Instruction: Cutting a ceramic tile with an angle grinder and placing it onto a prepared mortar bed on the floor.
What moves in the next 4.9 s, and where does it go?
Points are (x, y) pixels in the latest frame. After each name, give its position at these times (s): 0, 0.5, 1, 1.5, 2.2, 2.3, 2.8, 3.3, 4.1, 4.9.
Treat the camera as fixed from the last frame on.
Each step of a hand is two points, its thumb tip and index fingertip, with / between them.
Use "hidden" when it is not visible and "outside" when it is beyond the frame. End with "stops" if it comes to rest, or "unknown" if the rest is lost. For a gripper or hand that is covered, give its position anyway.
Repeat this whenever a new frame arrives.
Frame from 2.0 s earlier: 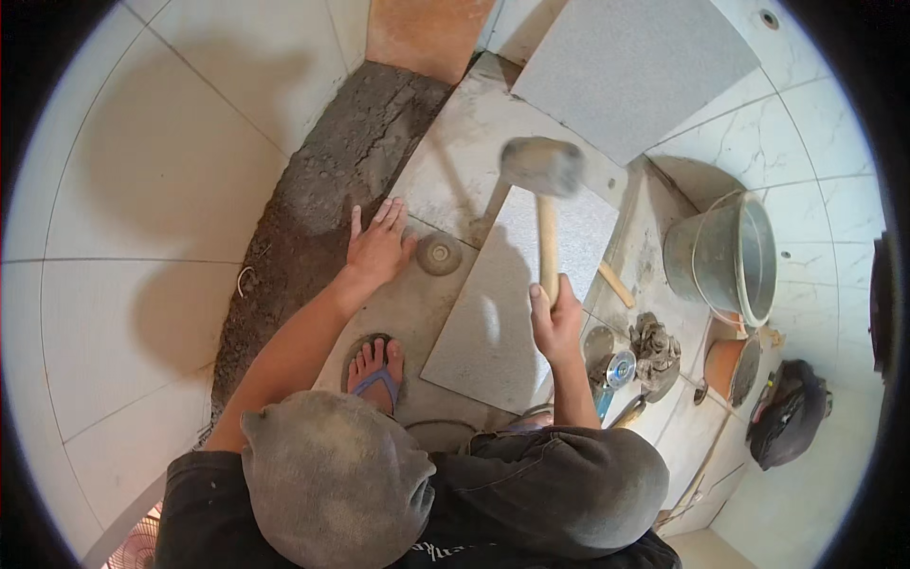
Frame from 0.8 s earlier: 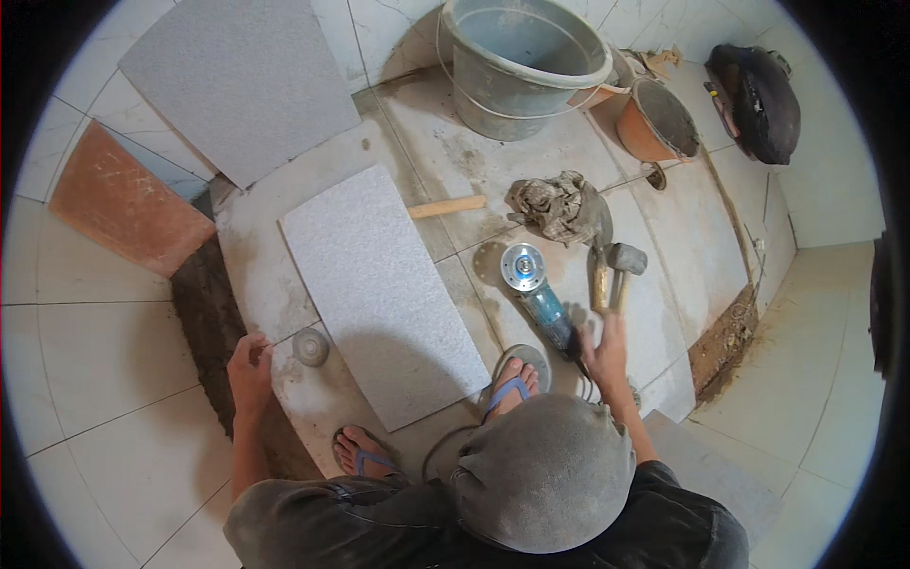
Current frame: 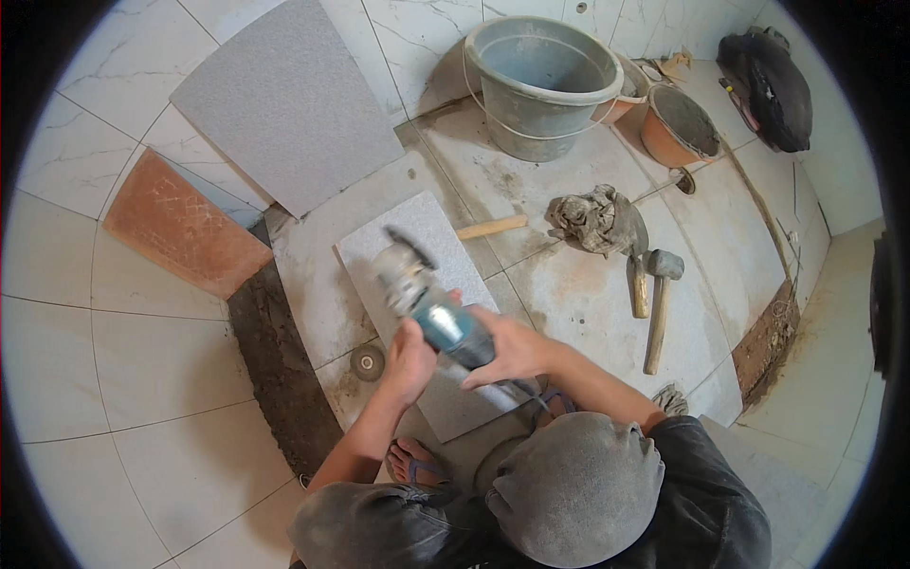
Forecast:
teal angle grinder: (434, 306) (423, 336) (420, 309) (374, 333) (346, 329) (351, 328) (370, 300) (412, 213) stops
left hand: (410, 311)/(442, 295) (428, 367)/(437, 319) (445, 337)/(441, 302) (349, 344)/(395, 325) (321, 350)/(351, 322) (325, 351)/(356, 321) (343, 321)/(369, 307) (438, 381)/(378, 341) unknown
right hand: (466, 373)/(458, 317) (475, 381)/(449, 322) (484, 332)/(452, 287) (388, 400)/(401, 340) (383, 391)/(375, 331) (386, 391)/(375, 329) (396, 360)/(400, 312) (417, 258)/(439, 235) (414, 254)/(440, 232) unknown

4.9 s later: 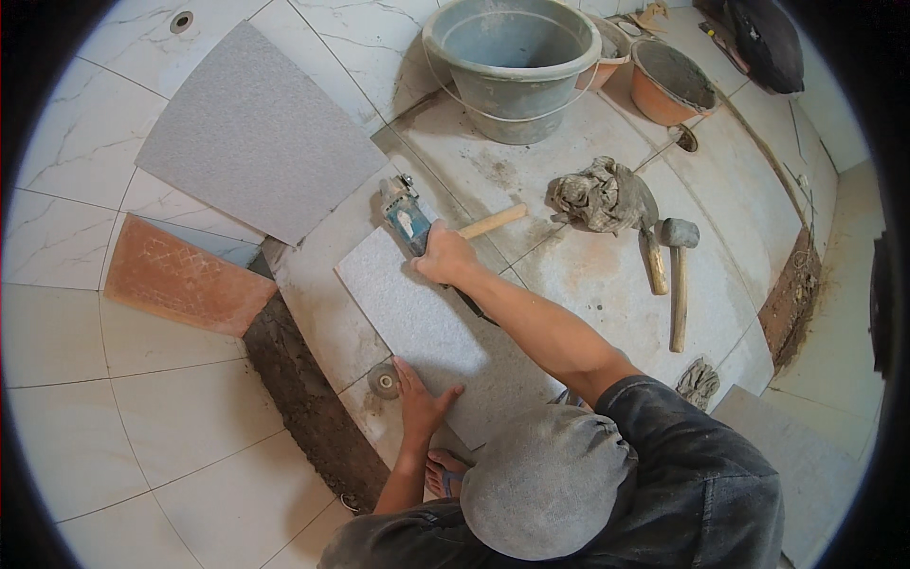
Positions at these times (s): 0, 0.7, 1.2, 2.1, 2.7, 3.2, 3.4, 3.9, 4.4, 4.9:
teal angle grinder: (407, 220) (406, 220) (407, 220) (409, 221) (411, 223) (412, 225) (413, 226) (415, 227) (418, 229) (420, 235)

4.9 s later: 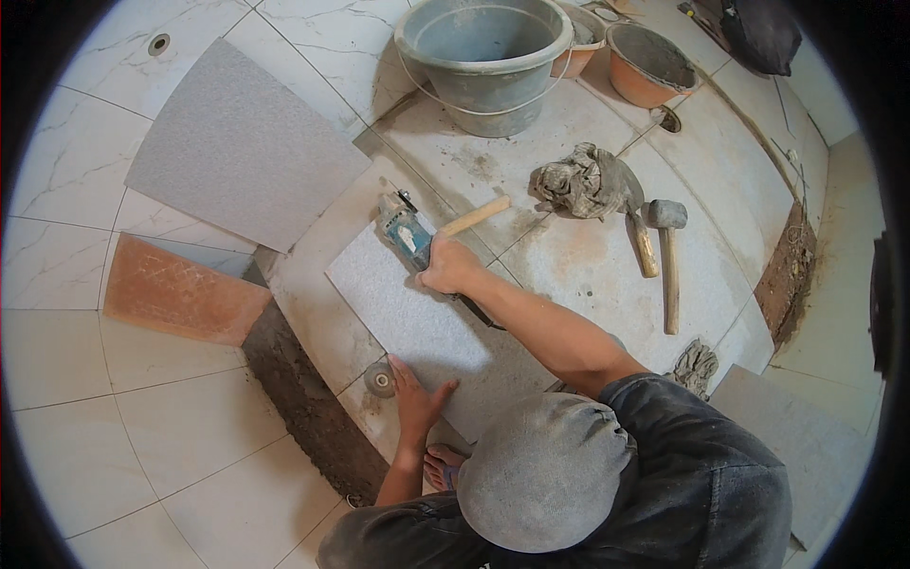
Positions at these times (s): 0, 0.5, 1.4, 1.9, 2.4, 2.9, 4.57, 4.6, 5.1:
teal angle grinder: (407, 233) (410, 237) (415, 242) (418, 245) (420, 248) (424, 252) (436, 266) (438, 268) (443, 272)
right hand: (418, 281)/(438, 252) (419, 285)/(442, 254) (426, 292)/(448, 262) (428, 296)/(452, 266) (433, 298)/(454, 271) (438, 303)/(459, 274) (448, 315)/(470, 287) (448, 316)/(470, 287) (455, 321)/(477, 290)

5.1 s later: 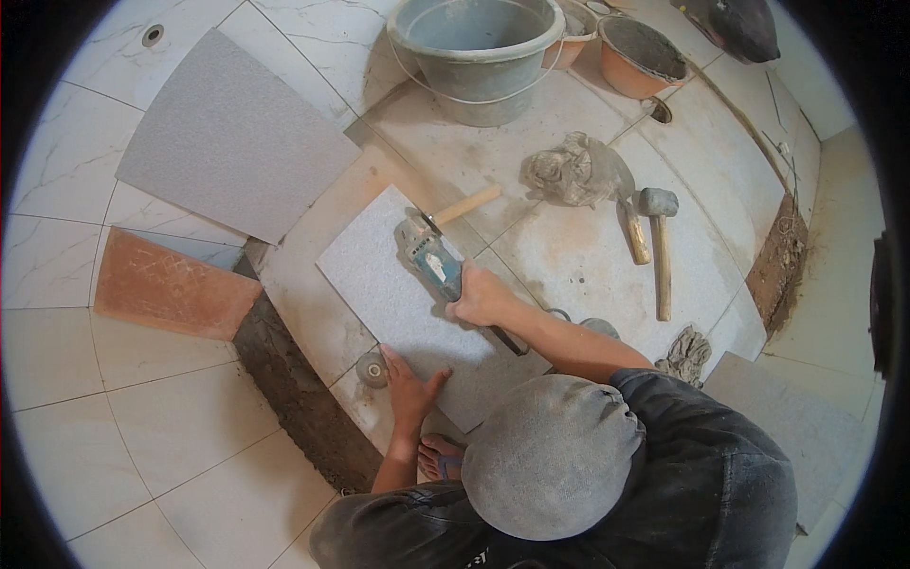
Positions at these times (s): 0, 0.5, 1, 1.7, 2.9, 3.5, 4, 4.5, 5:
teal angle grinder: (434, 260) (437, 264) (442, 269) (454, 281) (445, 268) (455, 285) (464, 296) (447, 277) (466, 300)
right hand: (447, 310)/(468, 278) (449, 314)/(472, 284) (457, 318)/(477, 289) (470, 333)/(489, 301) (462, 315)/(481, 287) (473, 334)/(490, 304) (483, 348)/(500, 318) (462, 328)/(481, 299) (486, 352)/(502, 321)

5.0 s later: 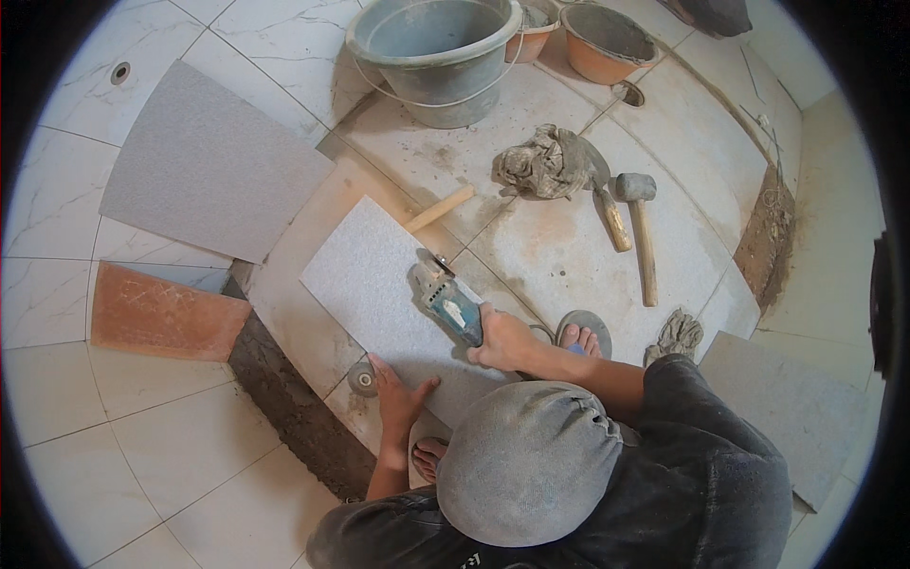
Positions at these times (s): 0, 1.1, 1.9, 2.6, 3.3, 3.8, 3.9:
teal angle grinder: (449, 303) (453, 305) (450, 300) (371, 229) (459, 304) (413, 316) (401, 329)
right hand: (473, 353)/(487, 320) (476, 354)/(492, 322) (473, 349)/(490, 318) (387, 273)/(405, 245) (480, 354)/(496, 323) (449, 371)/(450, 327) (442, 380)/(436, 336)

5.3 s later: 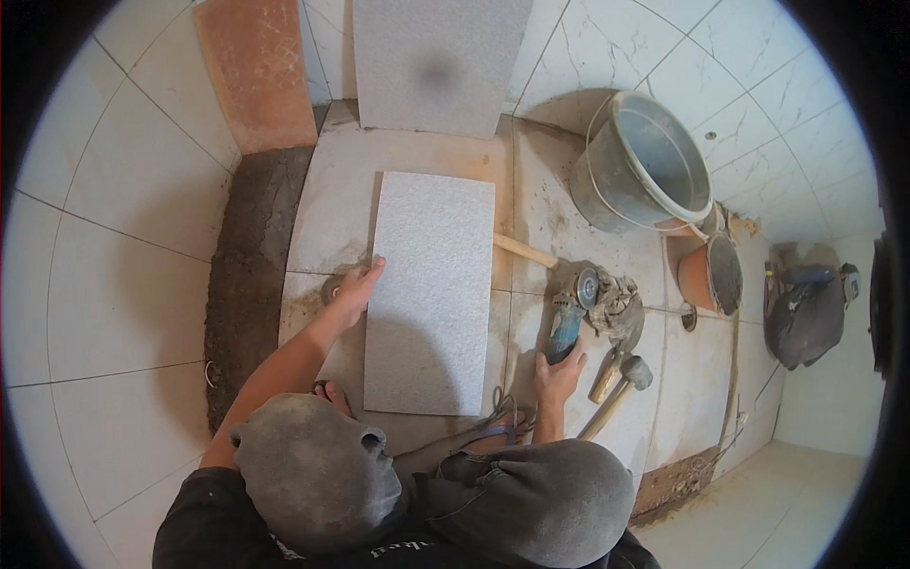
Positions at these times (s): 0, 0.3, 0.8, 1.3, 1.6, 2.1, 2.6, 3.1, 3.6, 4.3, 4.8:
teal angle grinder: (572, 314) (565, 313) (569, 318) (563, 315) (557, 318) (481, 348) (481, 348) (481, 348) hidden hidden hidden
light grey rectangular ceramic tile: (431, 292) (425, 291) (378, 247) (311, 222) (284, 201) (349, 129) (322, 278) (249, 360) stops
left hand: (382, 259)/(375, 273) (386, 253)/(383, 270) (306, 234)/(317, 267) (227, 252)/(261, 243) (197, 251)/(228, 229) (80, 254)/(122, 154) (248, 399)/(265, 379) (253, 457)/(256, 454) (254, 464)/(254, 461) stops
right hand: (542, 357)/(581, 337) (535, 352)/(577, 333) (542, 360)/(579, 337) (556, 364)/(584, 332) (567, 350)/(584, 333) (579, 191)/(557, 189) (440, 123)/(472, 113) (251, 252)/(264, 239) (254, 269)/(255, 251) (253, 278)/(248, 271) (256, 274)/(250, 267)

